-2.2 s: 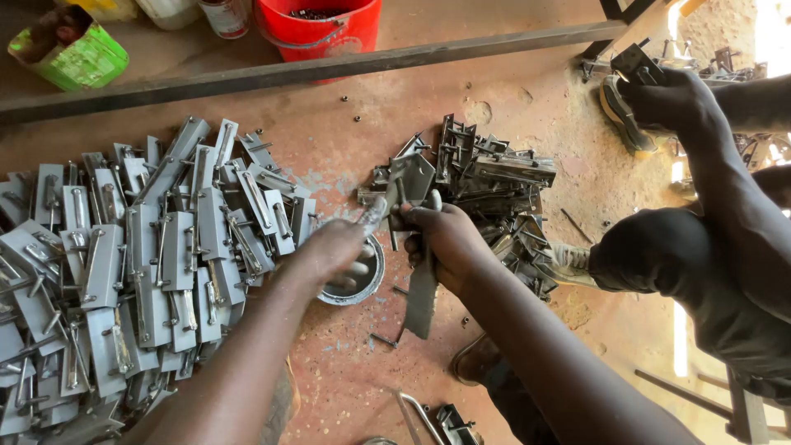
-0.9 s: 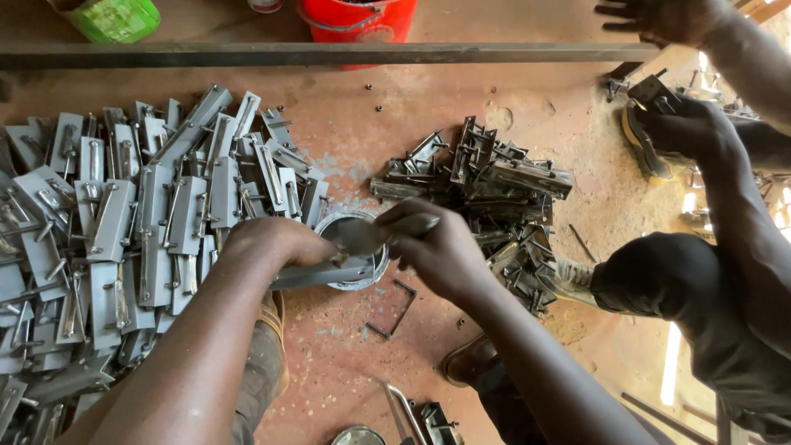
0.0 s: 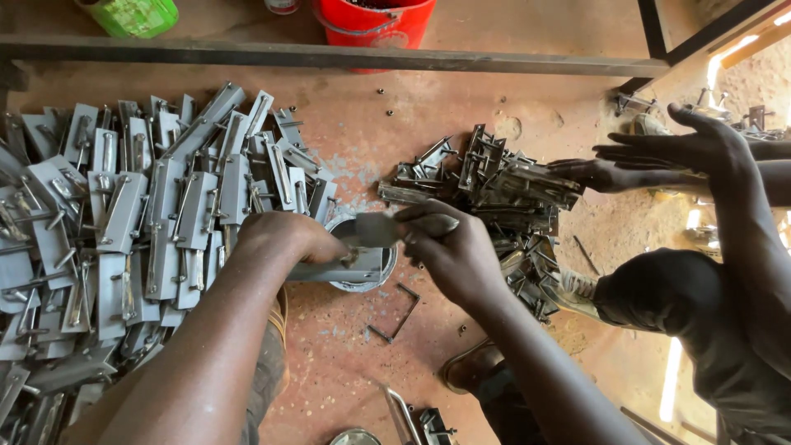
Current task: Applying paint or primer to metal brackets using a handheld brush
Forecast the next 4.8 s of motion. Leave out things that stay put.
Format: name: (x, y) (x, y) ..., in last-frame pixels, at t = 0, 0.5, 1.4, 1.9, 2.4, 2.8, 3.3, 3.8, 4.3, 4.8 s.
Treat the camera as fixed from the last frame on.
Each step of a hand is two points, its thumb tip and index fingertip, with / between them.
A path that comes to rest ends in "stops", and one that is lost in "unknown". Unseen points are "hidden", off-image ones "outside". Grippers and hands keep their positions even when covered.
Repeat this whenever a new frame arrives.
paintbrush: (393, 229) (396, 248) (405, 247) (493, 173) (475, 183) (455, 191) (467, 203) (414, 209) (406, 221) (446, 225)
metal angle bracket: (336, 266) (326, 263) (344, 233) (348, 131) (361, 114) (363, 105) (342, 117) (321, 129) (323, 141) (362, 157)
left hand: (351, 264)/(293, 245) (361, 263)/(293, 236) (365, 246)/(309, 226) (352, 174)/(301, 106) (395, 165)/(319, 84) (392, 162)/(322, 82) (372, 152)/(296, 77) (347, 162)/(274, 110) (322, 174)/(277, 121) (352, 152)/(336, 173)
right hand: (404, 238)/(394, 225) (412, 247)/(401, 232) (410, 254)/(402, 241) (525, 163)/(510, 179) (501, 177)/(498, 180) (477, 183)/(475, 187) (491, 188)/(488, 194) (405, 209)/(415, 202) (404, 234)/(414, 222) (432, 233)/(439, 231)

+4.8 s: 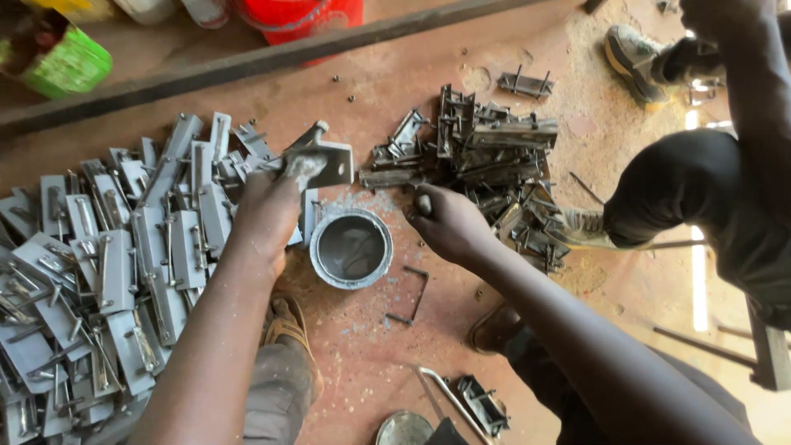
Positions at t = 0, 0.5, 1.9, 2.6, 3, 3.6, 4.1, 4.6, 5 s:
paintbrush: (423, 204) (458, 319) (466, 237) (456, 234) (446, 235) (447, 180) (435, 176) (424, 191) (422, 205)
metal angle bracket: (316, 161) (313, 160) (348, 168) (367, 178) (364, 178) (375, 180) (386, 181) (379, 193) (372, 215)
square steel U-bolt: (419, 298) (416, 296) (439, 194) (421, 194) (406, 199) (407, 186) (386, 188) (377, 191) (360, 218)
left hand: (302, 159)/(296, 183) (281, 140)/(334, 184) (334, 145)/(364, 200) (349, 152)/(375, 204) (348, 147)/(372, 200) (347, 161)/(390, 208) (365, 161)/(407, 197) (358, 149)/(408, 205) (323, 194)/(325, 208)
right hand: (410, 216)/(418, 212) (408, 309)/(406, 301) (455, 165)/(448, 169) (427, 178)/(422, 185) (415, 184)/(411, 193) (411, 167)/(418, 155) (389, 188)/(426, 162) (379, 224)/(399, 171) (381, 234)/(407, 218)

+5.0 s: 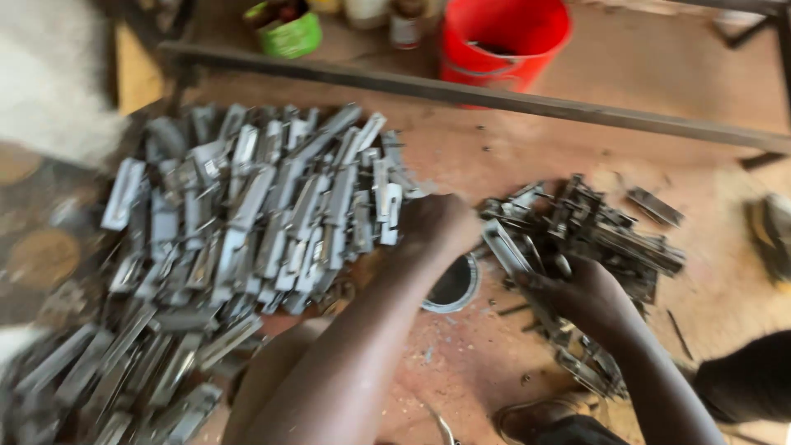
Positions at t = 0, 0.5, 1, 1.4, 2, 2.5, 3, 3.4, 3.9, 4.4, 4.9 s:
paintbrush: (560, 266) (371, 259) (219, 253) (350, 301) (507, 358) (518, 331) (502, 326) (564, 325) (610, 328) (551, 301) (549, 306)
metal angle bracket: (508, 253) (431, 275) (117, 313) hidden hidden hidden hidden hidden hidden hidden hidden
metal angle bracket: hidden hidden hidden hidden hidden hidden (528, 286) (572, 269) (545, 251) (521, 209) (526, 220)
square steel U-bolt: (507, 251) (298, 284) (113, 313) hidden hidden hidden hidden hidden hidden hidden hidden
left hand: (473, 216)/(460, 227) (489, 207)/(497, 194) unknown
right hand: (514, 272)/(534, 270) (418, 282)/(430, 267) (142, 314)/(141, 282) (274, 289)/(276, 274) (506, 298)/(504, 302) (550, 276)/(543, 298) (540, 295)/(538, 303) (567, 266)/(568, 271) (580, 237)/(589, 236) (537, 223)/(544, 231) (516, 219)/(537, 226)

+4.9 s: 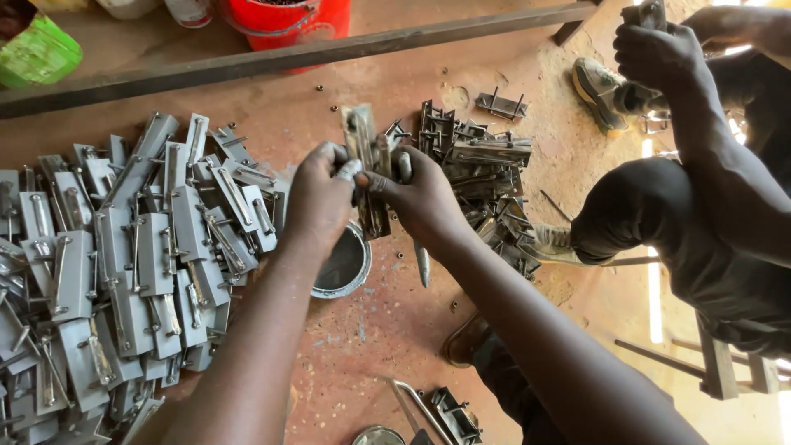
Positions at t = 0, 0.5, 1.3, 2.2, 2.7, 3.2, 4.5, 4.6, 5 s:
paintbrush: (419, 245) (428, 262) (418, 264) (439, 225) (342, 248) hidden (408, 142) (381, 144) (377, 138)
metal angle bracket: (367, 171) (329, 171) (337, 178) (394, 162) (233, 118) (211, 111) (358, 176) (355, 176) (349, 168)
square steel U-bolt: hidden (390, 177) hidden (375, 320) stops
left hand: (348, 161)/(349, 167) (315, 165)/(317, 167) (324, 162)/(332, 170) (369, 175)/(368, 175) (202, 125)/(212, 126) (188, 128)/(200, 139) (316, 179)/(320, 171) (311, 178)/(317, 170) (301, 165)/(308, 157)
right hand: (351, 175)/(379, 172) (372, 205)/(380, 198) (412, 257)/(415, 260) (448, 133)/(444, 152) (356, 239)/(347, 240) (310, 252)/(311, 241) (444, 121)/(443, 139) (422, 119)/(424, 136) (424, 115)/(425, 132)

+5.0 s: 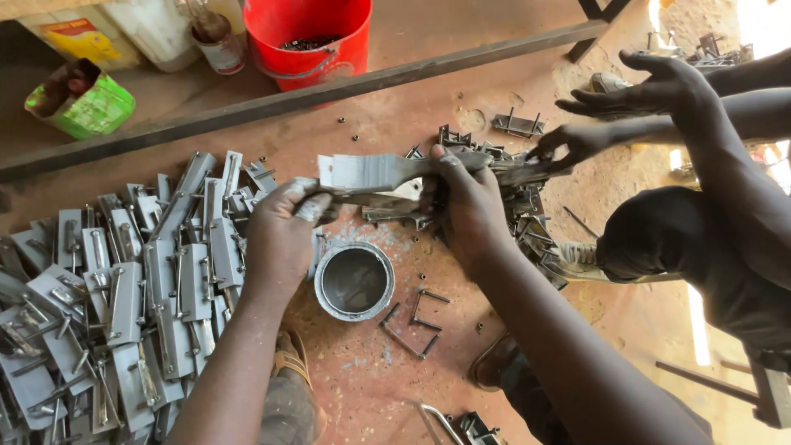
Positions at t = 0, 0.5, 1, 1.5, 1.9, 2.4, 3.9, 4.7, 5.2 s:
paintbrush: (395, 169) (439, 184) (468, 166) (427, 176) (426, 180) (402, 181) (387, 175) (463, 162) (459, 173)
metal angle bracket: (371, 198) (376, 198) (342, 185) (338, 195) (337, 193) (362, 203) (360, 199) (338, 187) (367, 189)
left hand: (327, 197)/(333, 189) (336, 208)/(343, 202) (296, 192)/(305, 185) (313, 187)/(313, 190) (301, 187)/(300, 188) (319, 201)/(320, 193) (305, 188)/(322, 191) (292, 196)/(293, 185) (318, 196)/(324, 187)
right hand: (438, 147)/(441, 162) (449, 157)/(449, 164) (488, 143)/(488, 157) (440, 153)/(441, 159) (445, 157)/(448, 164) (410, 163)/(408, 173) (418, 154)/(416, 165) (475, 142)/(472, 153) (471, 144)/(472, 159)

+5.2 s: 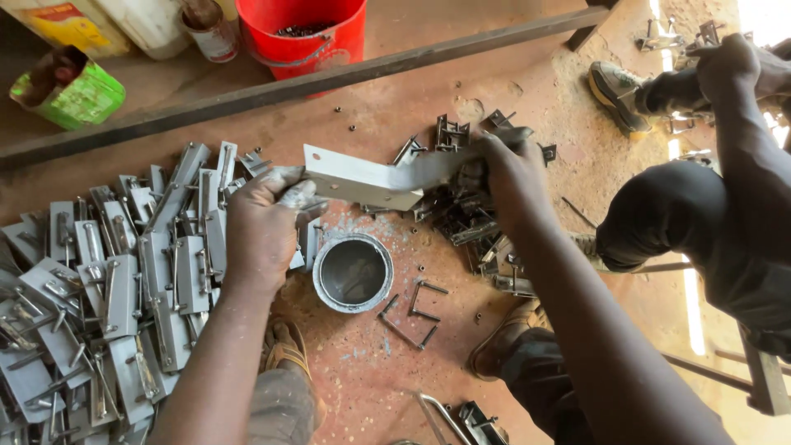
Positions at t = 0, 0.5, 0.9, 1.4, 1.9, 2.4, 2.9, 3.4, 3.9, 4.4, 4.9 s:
paintbrush: (455, 161) (435, 137) (493, 132) (490, 130) (425, 160) (424, 171) (426, 171) (372, 180) (462, 150) (398, 199) (423, 189)
metal angle bracket: (361, 178) (395, 215) (325, 228) (299, 212) (325, 208) (322, 187) (325, 188) (354, 208) (325, 187) (372, 209) (352, 202)
left hand: (311, 185)/(316, 177) (358, 219)/(365, 209) (293, 232)/(316, 220) (246, 226)/(262, 198) (273, 205)/(280, 197) (263, 182)/(269, 179) (270, 183)/(277, 181) (302, 196)/(307, 200) (278, 184)/(287, 184) (336, 208)/(340, 203) (302, 186)/(306, 183)
right hand: (467, 131)/(469, 146) (458, 109)/(456, 126) (519, 106)/(522, 123) (517, 108)/(516, 125) (442, 140)/(437, 155) (430, 155)/(431, 155) (437, 152)/(434, 159) (387, 173)/(386, 167) (480, 123)/(479, 135) (414, 158)/(420, 175) (427, 156)/(428, 177)

